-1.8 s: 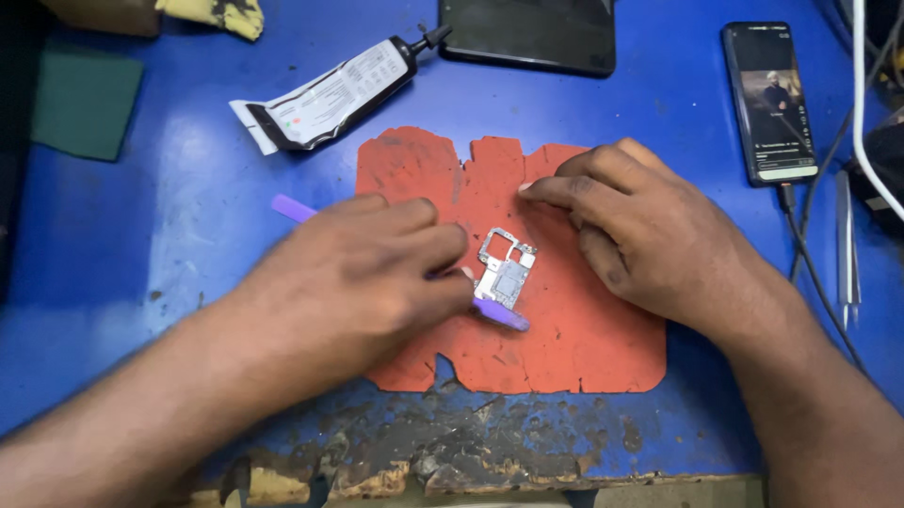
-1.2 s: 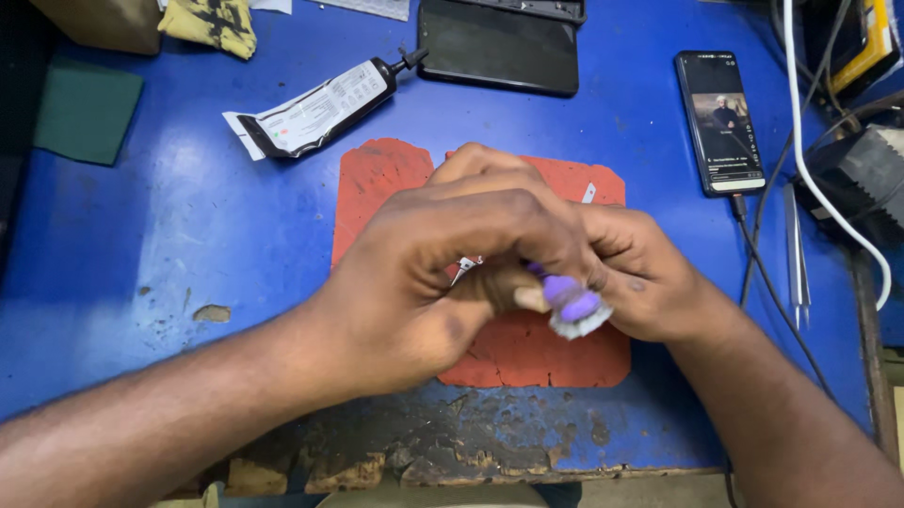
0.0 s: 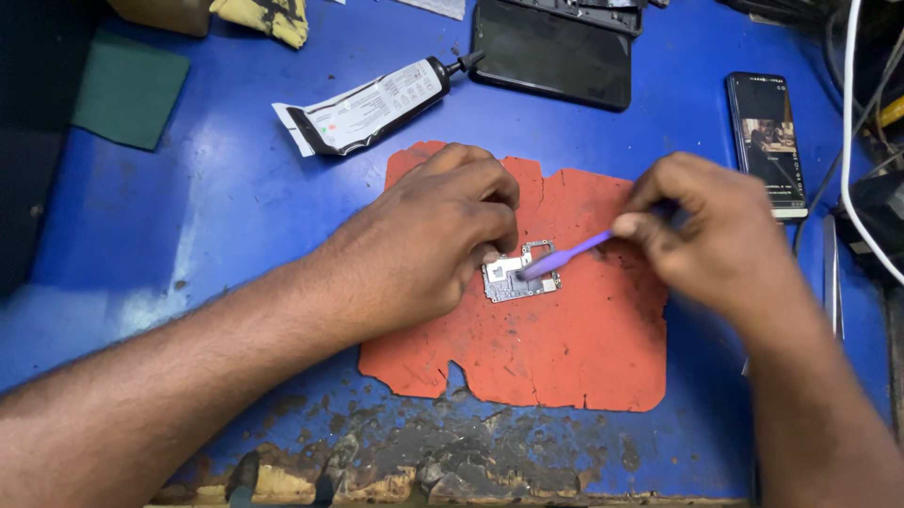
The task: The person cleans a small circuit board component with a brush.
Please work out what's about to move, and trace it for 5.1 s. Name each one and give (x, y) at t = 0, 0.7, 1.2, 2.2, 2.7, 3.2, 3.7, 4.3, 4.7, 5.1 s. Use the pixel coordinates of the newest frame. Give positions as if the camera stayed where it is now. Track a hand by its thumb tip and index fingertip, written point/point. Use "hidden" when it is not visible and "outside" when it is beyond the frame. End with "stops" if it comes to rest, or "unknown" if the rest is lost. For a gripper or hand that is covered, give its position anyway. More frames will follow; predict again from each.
purple toothbrush: (586, 246) (571, 251) (589, 245) (546, 266) (577, 251) (590, 254) (561, 254) (541, 270) (578, 245) (559, 256)
small phone circuit board: (520, 277) (517, 273) (523, 271) (515, 272) (522, 272) (539, 272) (518, 271) stops
left hand: (491, 255)/(503, 251) (477, 252)/(496, 249) (486, 252)/(503, 249) (472, 258)/(499, 249) (468, 263)/(506, 246) (494, 252)/(525, 242) (469, 260)/(500, 246) (469, 273)/(500, 245) (469, 257)/(505, 243) (471, 254)/(505, 238)
right hand: (613, 218)/(634, 206) (607, 228)/(625, 227) (624, 219)/(644, 218) (590, 253)/(614, 250) (614, 226)/(632, 223) (623, 224)/(644, 225) (595, 229)/(612, 223) (583, 256)/(610, 249) (605, 222)/(627, 215) (597, 237)/(624, 232)

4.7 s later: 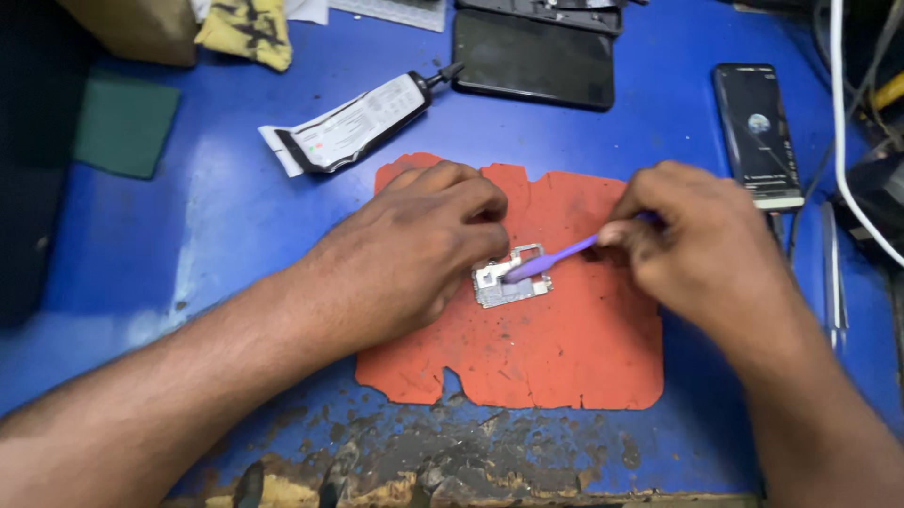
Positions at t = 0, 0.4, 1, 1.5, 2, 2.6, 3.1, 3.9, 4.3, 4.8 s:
purple toothbrush: (571, 250) (553, 262) (543, 263) (566, 248) (557, 257) (570, 260) (563, 274) (557, 262) (544, 269) (561, 252)
left hand: (461, 268)/(496, 252) (464, 265)/(496, 247) (459, 267)/(495, 246) (470, 246)/(527, 202) (450, 252)/(525, 199) (465, 264)/(497, 248) stops
right hand: (596, 226)/(617, 218) (589, 241)/(616, 235) (591, 247)/(608, 243) (599, 228)/(615, 221) (592, 229)/(610, 225) (602, 233)/(617, 223) (603, 244)/(621, 240) (590, 238)/(617, 235) (590, 253)/(609, 246) (599, 235)/(612, 229)

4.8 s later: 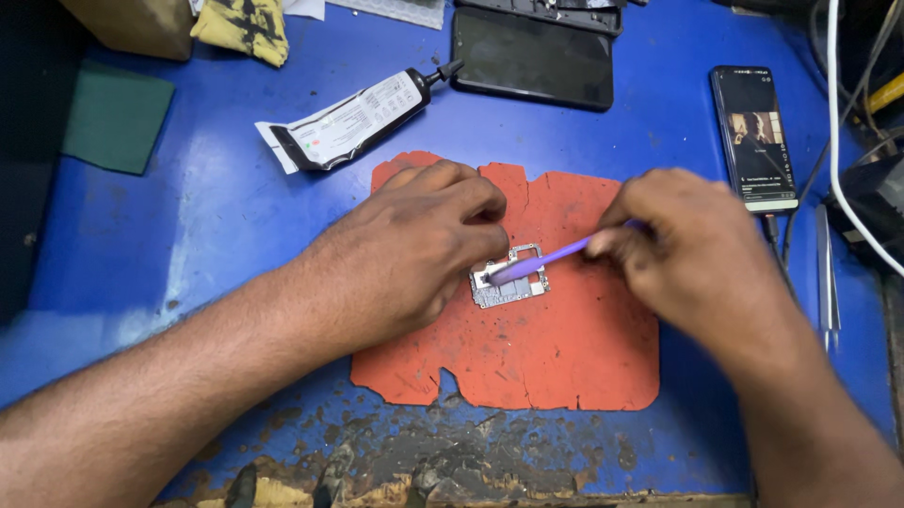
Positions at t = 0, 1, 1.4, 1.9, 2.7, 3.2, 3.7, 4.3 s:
purple toothbrush: (558, 254) (544, 269) (542, 265) (557, 252) (556, 260) (551, 260) (559, 258) (546, 271)
right hand: (597, 237)/(609, 232) (582, 267)/(598, 248) (577, 264)/(597, 239) (591, 249)/(615, 224) (591, 260)/(611, 232) (583, 263)/(601, 232) (592, 261)/(620, 231) (583, 276)/(610, 249)

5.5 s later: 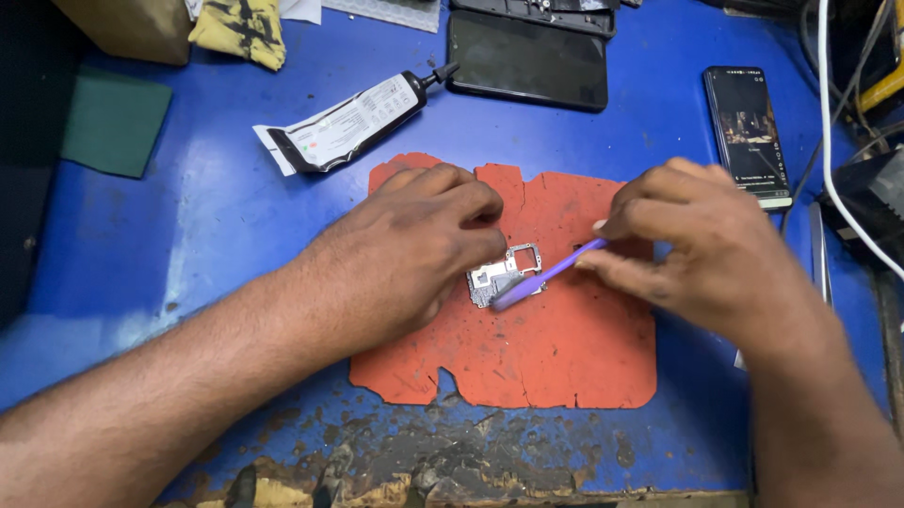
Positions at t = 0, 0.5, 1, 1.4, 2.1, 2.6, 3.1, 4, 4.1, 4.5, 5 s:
purple toothbrush: (555, 271) (554, 273) (570, 254) (548, 261) (548, 261) (559, 256) (569, 249) (571, 247) (546, 260) (549, 267) (551, 260)
right hand: (591, 270)/(613, 242) (591, 276)/(613, 248) (599, 248)/(626, 219) (582, 264)/(602, 234) (578, 261)/(599, 233) (587, 258)/(608, 229) (595, 249)/(620, 220) (600, 245)/(620, 212) (576, 262)/(596, 231) stops

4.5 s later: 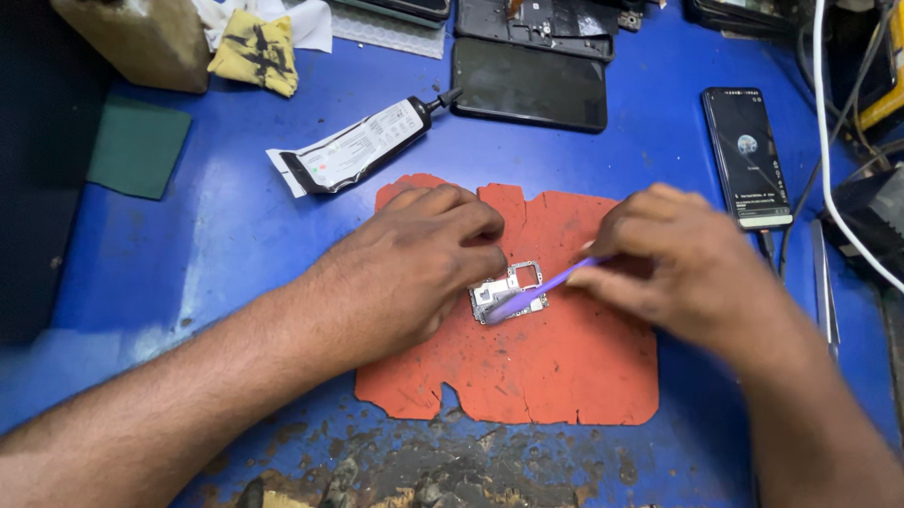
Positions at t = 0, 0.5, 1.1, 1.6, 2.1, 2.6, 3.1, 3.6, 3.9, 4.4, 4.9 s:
purple toothbrush: (549, 285) (551, 278) (556, 281) (569, 277) (545, 303) (558, 283) (558, 290) (545, 296) (542, 292) (554, 275) (566, 268)
right hand: (581, 286)/(601, 259) (580, 282)/(599, 252) (583, 284)/(603, 254) (595, 273)/(618, 242) (576, 309)/(599, 269) (587, 278)/(607, 247) (591, 286)/(604, 254) (579, 301)/(601, 267) (579, 298)/(601, 265) (583, 277)/(605, 244) (594, 267)/(618, 239)

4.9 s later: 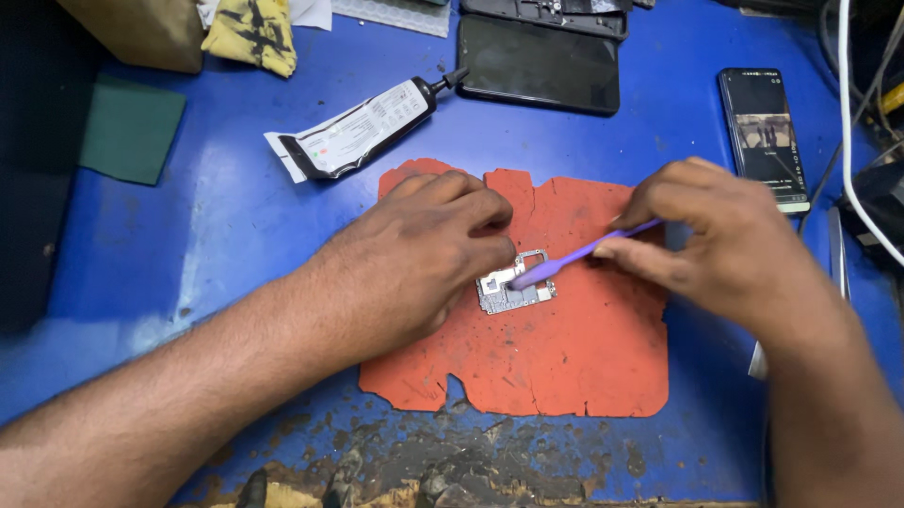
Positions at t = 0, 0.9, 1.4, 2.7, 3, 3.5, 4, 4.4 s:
purple toothbrush: (575, 255) (583, 253) (566, 267) (573, 270) (585, 269) (583, 264) (583, 259) (551, 275)
right hand: (604, 255)/(629, 226) (612, 252)/(637, 221) (599, 269)/(626, 239) (612, 273)/(633, 242) (621, 270)/(652, 238) (621, 266)/(654, 236) (617, 259)/(646, 226) (586, 280)/(605, 250)

